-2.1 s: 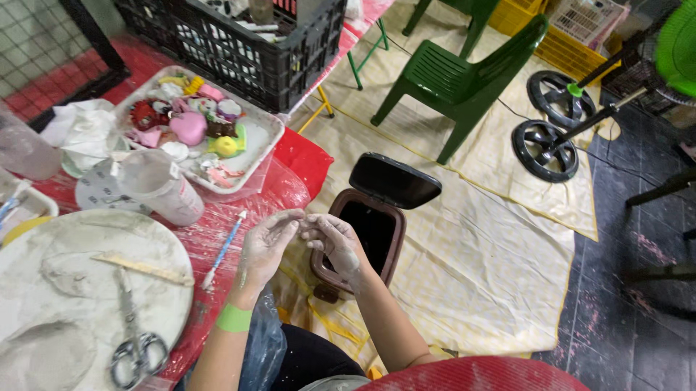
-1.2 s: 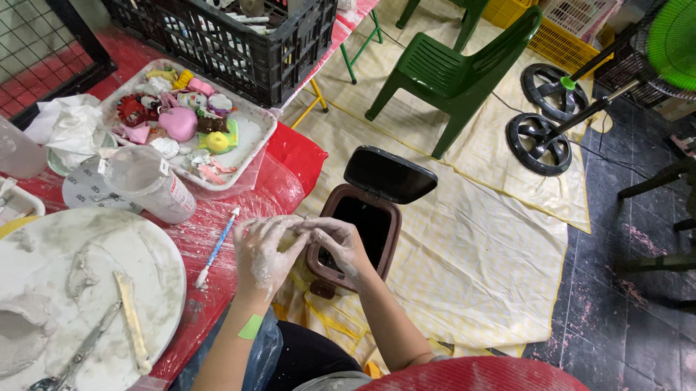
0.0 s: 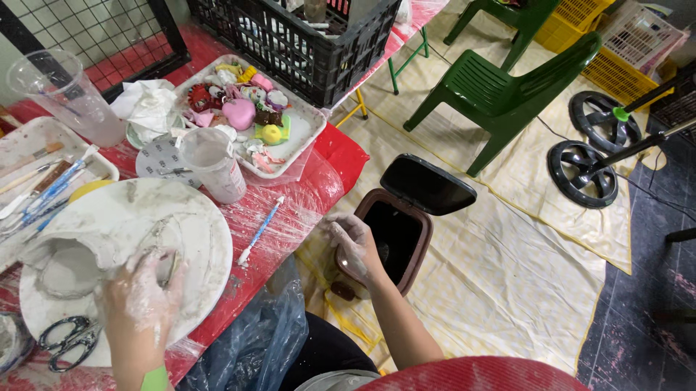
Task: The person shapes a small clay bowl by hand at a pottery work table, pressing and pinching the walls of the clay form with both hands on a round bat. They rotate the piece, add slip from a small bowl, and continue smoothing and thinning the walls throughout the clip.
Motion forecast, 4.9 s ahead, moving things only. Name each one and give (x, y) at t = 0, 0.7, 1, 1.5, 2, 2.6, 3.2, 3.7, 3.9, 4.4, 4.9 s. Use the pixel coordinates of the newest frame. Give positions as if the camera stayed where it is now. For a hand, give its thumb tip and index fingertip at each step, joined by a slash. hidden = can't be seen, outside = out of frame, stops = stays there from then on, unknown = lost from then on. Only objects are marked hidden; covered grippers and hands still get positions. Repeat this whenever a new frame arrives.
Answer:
round white pottery bat: (126, 269) (136, 267) (136, 267) (149, 262) (163, 255) (150, 259) stops
flat wooden modeling tool: (172, 269) (172, 269) (172, 269) (165, 237) (179, 267) (197, 309) (205, 281) (195, 301) (185, 301) (173, 317) (190, 314)
left hand: (181, 268)/(165, 257) (139, 280)/(117, 262) (41, 312)/(26, 296) (97, 314)/(76, 299) (136, 325)/(127, 307) (195, 284)/(169, 259) stops
right hand: (333, 226)/(327, 221) (280, 256)/(275, 249) (229, 285)/(219, 267) (232, 238)/(221, 227) (246, 192)/(233, 175) (280, 271)/(265, 266) (277, 248)/(264, 244) (277, 251)/(270, 246) (263, 267)/(256, 259) (255, 274)/(249, 268) (283, 269)/(270, 260)

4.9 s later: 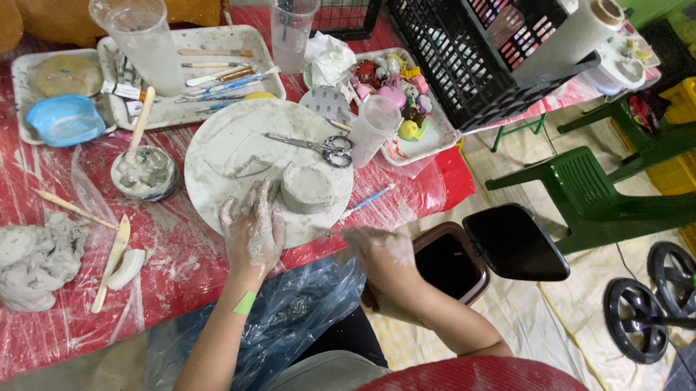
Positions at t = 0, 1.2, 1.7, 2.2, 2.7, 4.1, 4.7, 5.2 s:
small gray clay bowl: (307, 187) (307, 187) (297, 195) (299, 189) (292, 196) (248, 180) stops
metal scissors: (316, 147) (316, 147) (316, 147) (316, 147) (316, 147) (326, 170) (323, 225) (353, 226)
flat wooden modeling tool: (329, 230) (348, 223) (351, 234) (312, 234) (298, 243) (334, 162) (340, 215) (373, 214)
left hand: (276, 215)/(266, 181) (276, 215)/(265, 175) (298, 218)/(319, 193) (313, 212)/(314, 194) (299, 217)/(309, 187) (253, 252)/(232, 218) (316, 211)/(311, 195) (150, 219)/(144, 205)
right hand: (350, 243)/(344, 230) (363, 229)/(360, 221) (365, 241)/(364, 233) (329, 242)/(326, 233) (319, 252)/(314, 239) (325, 195)/(342, 162) (314, 227)/(328, 220) (350, 223)/(356, 212)

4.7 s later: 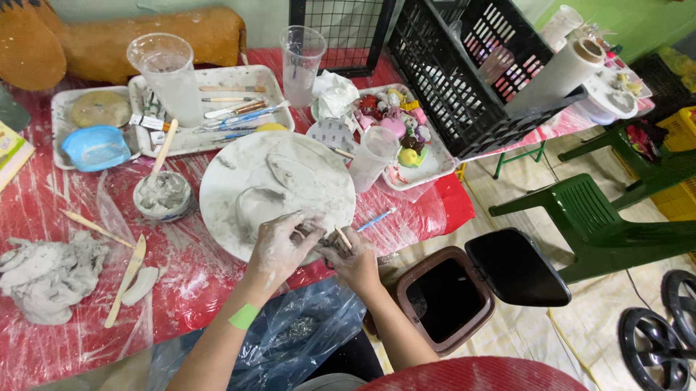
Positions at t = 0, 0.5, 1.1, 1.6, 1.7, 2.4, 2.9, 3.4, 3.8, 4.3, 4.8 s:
small gray clay bowl: (262, 211) (262, 211) (262, 211) (262, 211) (262, 211) (245, 220) (255, 219) (261, 220) (263, 218) stops
metal scissors: (326, 243) (355, 245) (324, 183) (312, 177) stops
flat wooden modeling tool: (344, 238) (375, 237) (326, 172) (319, 218) (313, 212) (333, 199) stops
left hand: (320, 233)/(316, 218) (163, 239)/(158, 226) (76, 272)/(18, 254) (243, 236)/(211, 201) (249, 227)/(212, 191) (263, 222)/(255, 192) (280, 230)/(237, 193) (270, 232)/(223, 196) (257, 226)/(243, 199) (262, 237)/(242, 202) (262, 234)/(240, 202)
right hand: (319, 249)/(332, 242) (353, 246)/(360, 235) (332, 189)/(350, 175) (340, 234)/(334, 215) (333, 229)/(331, 213) (279, 206)/(281, 182) (273, 209)/(269, 181) (278, 187)/(272, 174) (273, 201)/(272, 181) (251, 216)/(257, 190) (284, 210)/(271, 175)

